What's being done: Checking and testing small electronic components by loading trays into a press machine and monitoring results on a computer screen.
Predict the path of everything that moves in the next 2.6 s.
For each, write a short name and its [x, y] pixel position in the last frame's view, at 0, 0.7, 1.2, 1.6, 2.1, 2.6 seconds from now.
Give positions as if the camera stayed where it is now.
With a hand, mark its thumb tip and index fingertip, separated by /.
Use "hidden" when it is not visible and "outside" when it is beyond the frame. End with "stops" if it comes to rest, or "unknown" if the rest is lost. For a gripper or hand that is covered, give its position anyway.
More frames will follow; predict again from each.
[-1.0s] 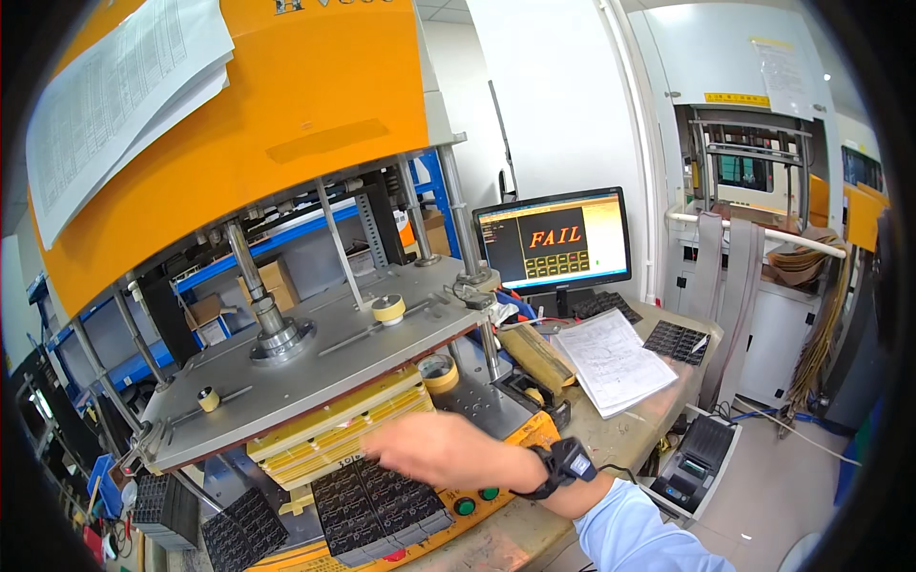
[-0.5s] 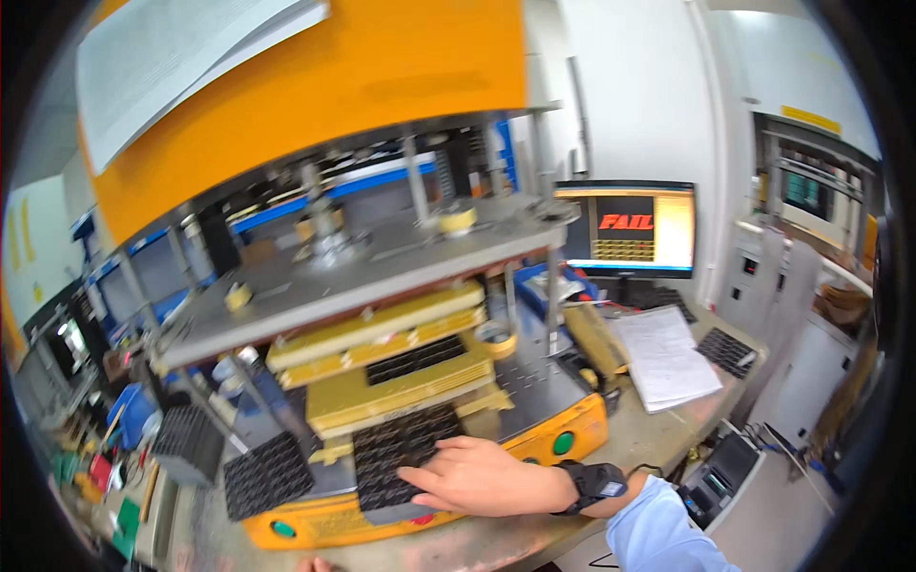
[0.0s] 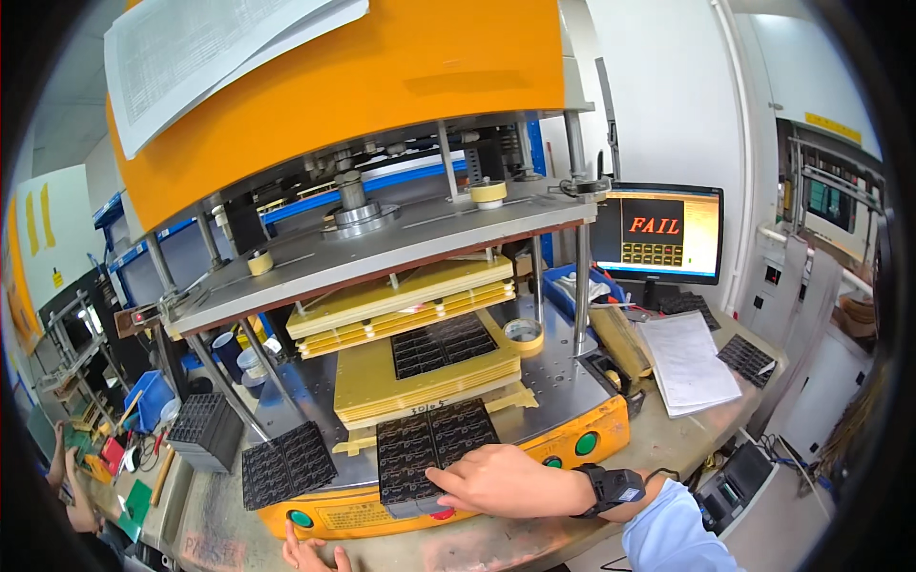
black circuit board panel: [444, 345] [444, 345] [444, 345] [444, 345] [444, 345] [441, 323]
left hand: [340, 547]/[321, 542] [324, 547]/[316, 545] [324, 546]/[325, 545] [329, 544]/[328, 545] [411, 387]/[391, 367] [408, 354]/[415, 331]
right hand: [448, 501]/[438, 471] [434, 503]/[443, 480] [443, 497]/[444, 481] [450, 493]/[433, 475] [475, 490]/[453, 467] [479, 469]/[458, 457]

